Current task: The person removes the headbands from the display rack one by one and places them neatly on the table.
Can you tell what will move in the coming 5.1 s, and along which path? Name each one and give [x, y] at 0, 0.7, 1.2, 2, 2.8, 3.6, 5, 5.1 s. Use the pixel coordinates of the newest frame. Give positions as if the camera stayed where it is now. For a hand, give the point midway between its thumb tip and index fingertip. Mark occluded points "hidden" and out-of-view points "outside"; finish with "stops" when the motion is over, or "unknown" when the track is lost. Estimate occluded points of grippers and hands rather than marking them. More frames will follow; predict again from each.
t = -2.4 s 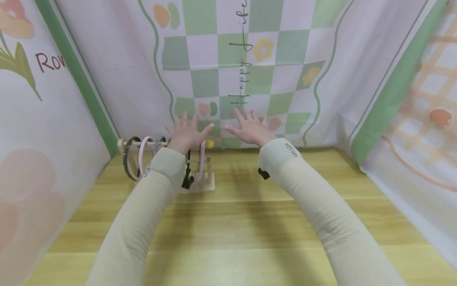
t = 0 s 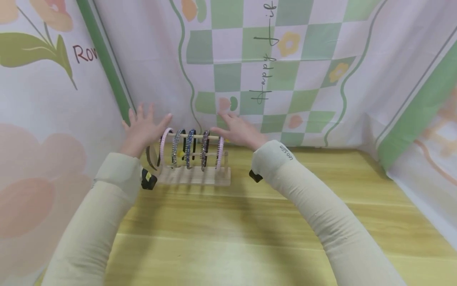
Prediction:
pink headband with black teeth: [220, 153] [220, 153] [220, 153] [220, 153] [220, 153] [221, 149] [224, 143] [225, 142]
left hand: [169, 108] [154, 121] [152, 135] [161, 152] [163, 168] [166, 175] stops
right hand: [223, 119] [224, 123] [225, 126] [226, 129] [226, 132] [226, 137] [231, 127] [232, 126]

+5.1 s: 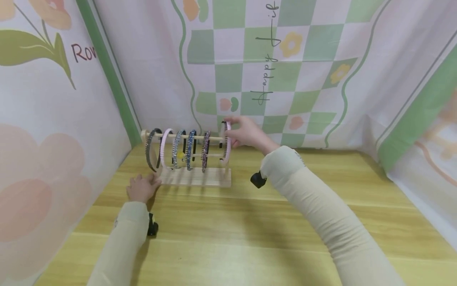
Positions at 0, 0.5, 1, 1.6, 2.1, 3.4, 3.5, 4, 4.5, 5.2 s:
pink headband with black teeth: [227, 143] [230, 140] [241, 135] [254, 135] [258, 143] [256, 161] [255, 162] [251, 167] stops
right hand: [233, 126] [237, 122] [251, 118] [268, 119] [275, 131] [276, 158] [275, 160] [271, 174] [268, 178] [269, 178]

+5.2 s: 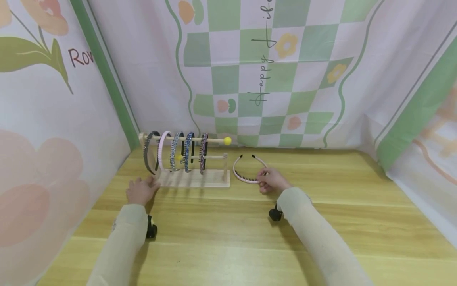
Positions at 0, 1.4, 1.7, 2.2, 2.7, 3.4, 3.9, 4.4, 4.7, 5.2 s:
dark multicolored rhinestone headband: [204, 153] [204, 153] [204, 153] [204, 153] [204, 153] [204, 153] [209, 147] [214, 139] [222, 134] [237, 130]
right hand: [267, 178] [250, 116] [237, 116] [218, 127] [210, 138] [210, 139] [216, 131] [224, 123] [233, 117] [252, 114]

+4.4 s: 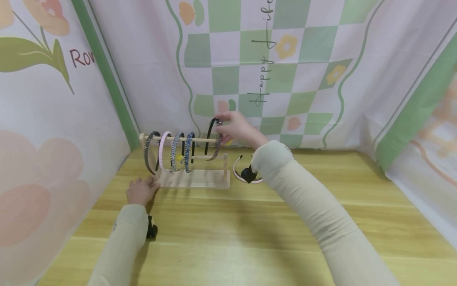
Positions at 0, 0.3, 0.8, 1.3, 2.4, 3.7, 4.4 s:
dark multicolored rhinestone headband: [214, 139] [222, 134] [237, 130] [256, 131] [286, 151] [289, 171] [290, 173]
right hand: [225, 123] [233, 118] [252, 115] [275, 117] [306, 140] [310, 178] [303, 183]

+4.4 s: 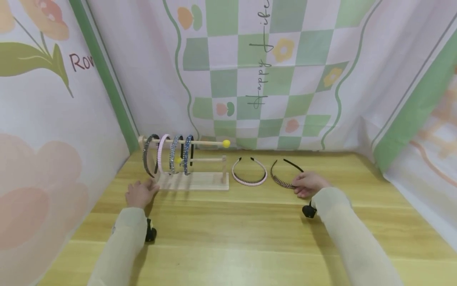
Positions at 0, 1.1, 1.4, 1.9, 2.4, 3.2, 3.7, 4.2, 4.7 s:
right hand: [302, 184] [301, 163] [295, 151] [283, 132] [262, 118] [227, 117] [210, 124] [199, 136] [194, 142]

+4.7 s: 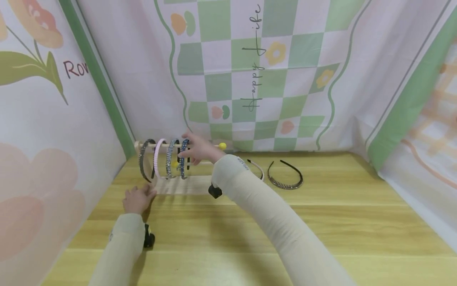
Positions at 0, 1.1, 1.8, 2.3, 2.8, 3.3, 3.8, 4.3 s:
blue rhinestone headband: [184, 158] [189, 156] [196, 146] [208, 139] [221, 134] [238, 131] [258, 129] [279, 129]
right hand: [190, 145] [193, 142] [202, 130] [214, 123] [229, 119] [247, 116] [271, 113] [295, 116]

